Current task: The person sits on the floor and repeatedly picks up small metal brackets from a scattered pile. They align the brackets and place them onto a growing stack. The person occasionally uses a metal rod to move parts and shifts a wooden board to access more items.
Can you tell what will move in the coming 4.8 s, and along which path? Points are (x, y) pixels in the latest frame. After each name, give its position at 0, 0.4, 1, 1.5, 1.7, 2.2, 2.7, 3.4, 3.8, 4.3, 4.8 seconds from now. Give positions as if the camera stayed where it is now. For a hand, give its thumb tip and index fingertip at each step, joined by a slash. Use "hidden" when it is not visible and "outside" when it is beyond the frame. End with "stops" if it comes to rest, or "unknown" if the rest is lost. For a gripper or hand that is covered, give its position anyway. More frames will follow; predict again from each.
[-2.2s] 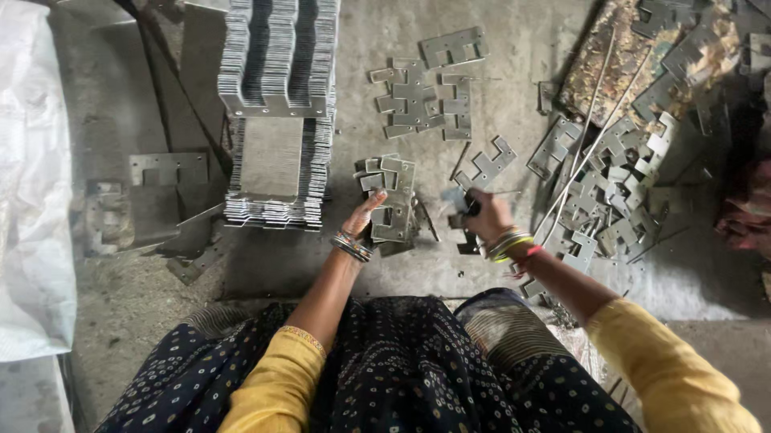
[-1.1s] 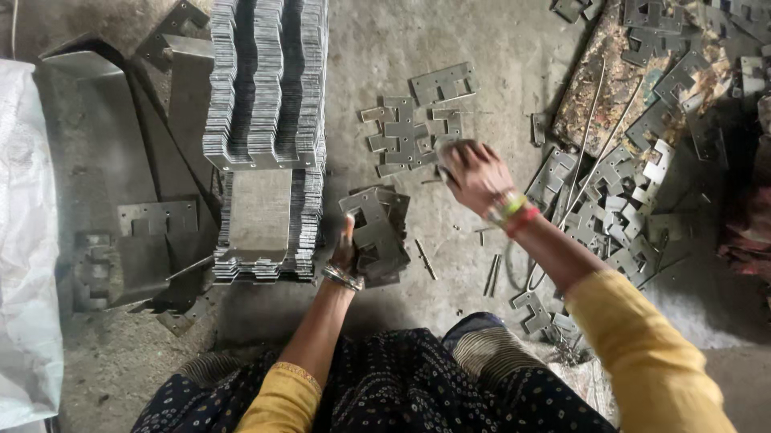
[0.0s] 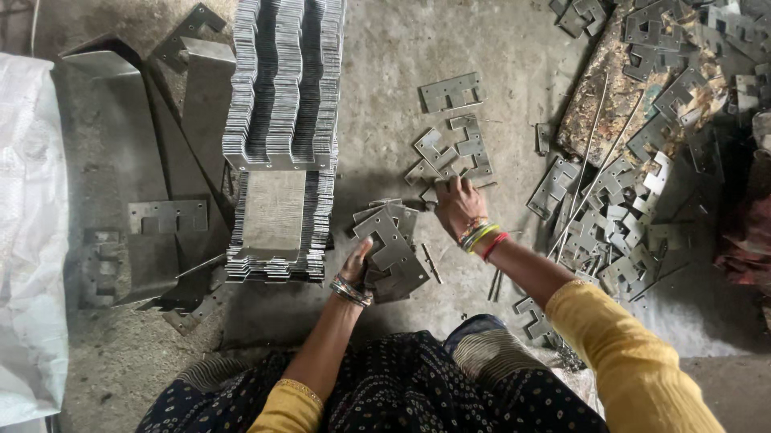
bunch of E-shaped metal plates: (390, 249) (379, 250) (401, 244) (353, 231) (305, 251) (278, 218) (287, 176) hidden hidden hidden hidden
left hand: (369, 236)/(387, 234) (343, 227)/(381, 224) (397, 237)/(405, 221) (320, 275)/(334, 210) (288, 248)/(302, 132) (196, 189)/(225, 173) (184, 129)/(220, 115) (286, 276)/(280, 258) (294, 289)/(288, 269) (211, 150)/(231, 120) (246, 174)/(214, 113)
right hand: (438, 205)/(443, 183) (453, 237)/(459, 205) (446, 233)/(457, 177) (342, 241)/(381, 170) (314, 264)/(348, 203) (313, 238)/(334, 191) (284, 208)/(339, 139) (263, 221)/(253, 166) (281, 209)/(262, 158) (276, 204)/(347, 119) (541, 245)/(564, 227)

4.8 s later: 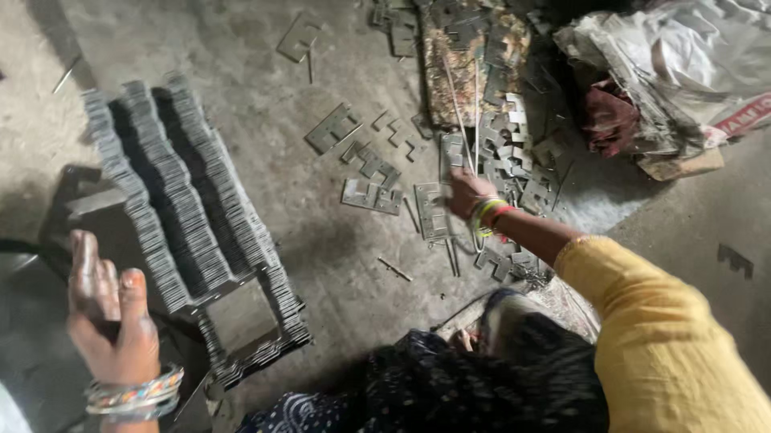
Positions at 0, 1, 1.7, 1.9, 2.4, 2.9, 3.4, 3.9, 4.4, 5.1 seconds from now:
long metal wire tongs: (467, 144) (518, 200) (541, 189) (562, 194) (538, 195) (523, 208) (549, 222) (579, 208) (597, 219) (597, 219)
bunch of E-shaped metal plates: hidden hidden hidden hidden hidden hidden hidden hidden (442, 223) (409, 238)
left hand: (136, 275)/(87, 244) (371, 342)/(374, 303) (359, 350)/(360, 309) (364, 353)/(363, 310) (375, 339)/(376, 302) (382, 313)/(378, 285) (393, 310)/(387, 285) (437, 230)/(440, 227) (437, 232)/(440, 220) (402, 228)/(403, 232)
right hand: (436, 200)/(446, 177) (513, 236)/(524, 221) (539, 225)/(539, 215) (552, 207)/(556, 201) (537, 245)/(543, 230) (526, 288)/(528, 265) (554, 305)/(560, 287) (572, 283)/(583, 270) (497, 237)/(504, 224) (471, 220)/(468, 195)

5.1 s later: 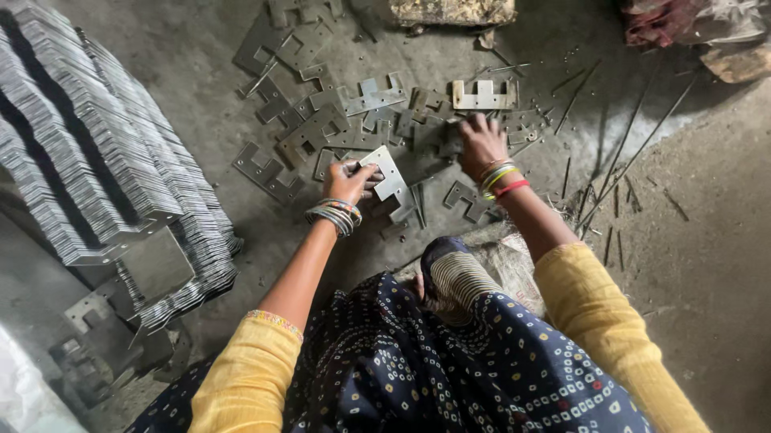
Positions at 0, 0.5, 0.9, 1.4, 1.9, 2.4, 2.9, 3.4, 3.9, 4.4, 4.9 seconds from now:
bunch of E-shaped metal plates: (383, 176) (375, 176) (370, 182) (370, 181) (363, 185) (342, 194) (327, 209) (339, 205) (360, 188) (364, 177) (322, 201)
shiny E-shaped metal plate: (484, 95) (484, 95) (484, 95) (484, 95) (484, 95) (484, 95) (484, 95) (484, 95) (460, 95) (436, 119) hidden
left hand: (375, 165)/(377, 169) (352, 167)/(358, 175) (352, 165)/(352, 174) (344, 154)/(349, 170) (359, 183)/(355, 164) (318, 158)/(346, 153) (315, 176)/(315, 160) (342, 183)/(329, 159) (349, 170)/(341, 159) (348, 172)/(334, 168) (306, 192)/(315, 187)
right hand: (461, 152)/(457, 120) (435, 202)/(431, 192) (430, 212)/(427, 196) (436, 188)/(435, 169) (472, 213)/(471, 187) (471, 170)/(484, 141) (472, 156)/(463, 140) (437, 132)/(437, 104) (473, 102)/(463, 73) (434, 143)/(427, 115) (406, 144)/(406, 134)

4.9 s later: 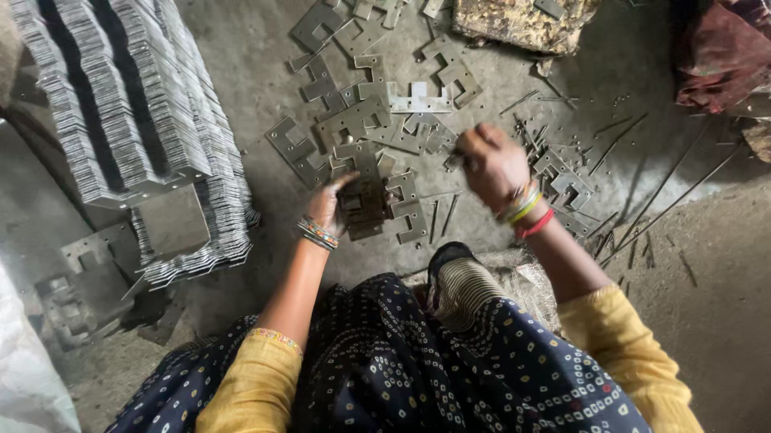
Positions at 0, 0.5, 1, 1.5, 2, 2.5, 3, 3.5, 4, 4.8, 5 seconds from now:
bunch of E-shaped metal plates: (361, 189) (345, 185) (349, 190) (340, 195) (339, 197) (333, 197) (331, 196) (333, 194) (347, 194) (343, 194) (339, 193)
left hand: (349, 177)/(357, 174) (335, 188)/(339, 176) (322, 176)/(336, 168) (306, 170)/(325, 166) (300, 177)/(322, 171) (308, 182)/(322, 176) (296, 180)/(336, 171) (307, 178)/(331, 172) (321, 177)/(334, 174) (299, 170)/(337, 166) (295, 172)/(343, 169)
right hand: (461, 152)/(464, 142) (435, 210)/(451, 179) (389, 198)/(383, 170) (469, 207)/(487, 184) (406, 179)/(402, 151) (373, 145)/(342, 121) (375, 144)/(381, 118) (409, 122)/(416, 111) (383, 164)/(378, 152) (398, 175)/(396, 147) (395, 150)/(389, 123)

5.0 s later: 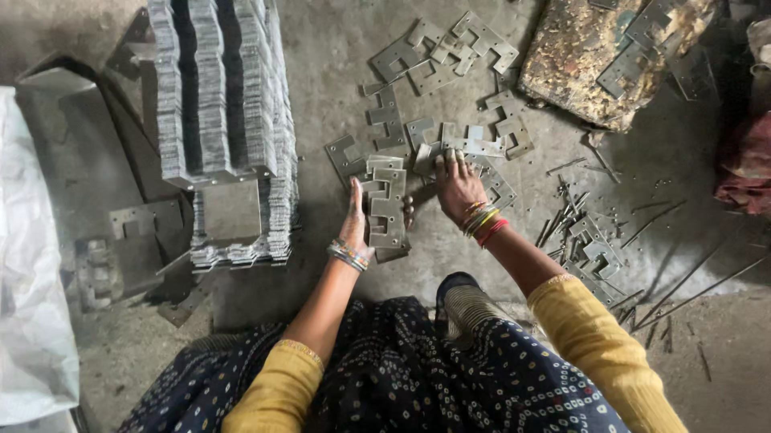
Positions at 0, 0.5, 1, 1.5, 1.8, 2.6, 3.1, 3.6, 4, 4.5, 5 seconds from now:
bunch of E-shaped metal plates: (385, 207) (382, 207) (390, 208) (396, 212) (392, 210) (393, 208) (394, 211) (370, 207) (371, 207) (363, 208) (356, 196)
shiny E-shaped metal plate: (473, 142) (464, 132) (457, 155) hidden hidden hidden hidden hidden hidden hidden hidden
left hand: (350, 179)/(392, 185) (342, 178)/(394, 184) (362, 186)/(373, 182) (362, 178)/(406, 186) (370, 176)/(405, 188) (386, 194)/(393, 194) (391, 198)/(395, 192) (342, 184)/(363, 183) (332, 185)/(345, 180) (334, 194)/(352, 192) (309, 173)/(363, 168)
right hand: (443, 175)/(442, 149) (469, 157)/(462, 122) (461, 176)/(454, 157) (429, 187)/(427, 176) (528, 179)/(525, 165) (476, 186)/(478, 174) (509, 128)/(508, 118) (422, 159)/(429, 136) (421, 176)/(406, 150) (426, 28)/outside (430, 165)/(428, 129)

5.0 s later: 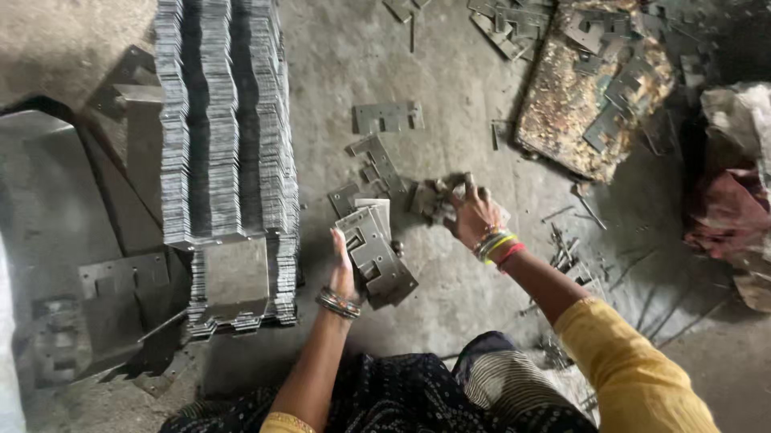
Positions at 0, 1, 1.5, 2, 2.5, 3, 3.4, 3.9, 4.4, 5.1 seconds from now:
bunch of E-shaped metal plates: (376, 255) (404, 267) (407, 263) (415, 261) (425, 253) (408, 250) (408, 258) (356, 268) (359, 255) (341, 268)
dark E-shaped metal plate: (388, 117) (388, 117) (388, 117) (388, 117) (388, 117) (388, 117) (388, 117) (388, 117) (388, 117) (396, 169)
left hand: (329, 231)/(383, 226) (392, 237)/(404, 239) (386, 242)/(394, 245) (412, 258)/(420, 255) (419, 255)/(427, 252) (386, 219)/(389, 214) (388, 233)/(408, 237) (330, 247)/(365, 246) (336, 245)/(353, 234) (318, 262)/(328, 239)
right hand: (445, 222)/(443, 186) (490, 247)/(494, 219) (487, 255)/(473, 237) (481, 252)/(475, 229) (468, 253)/(463, 236) (490, 300)/(472, 287) (478, 269)/(472, 246) (379, 166)/(388, 146) (403, 213)/(399, 197) (397, 168)/(388, 155)

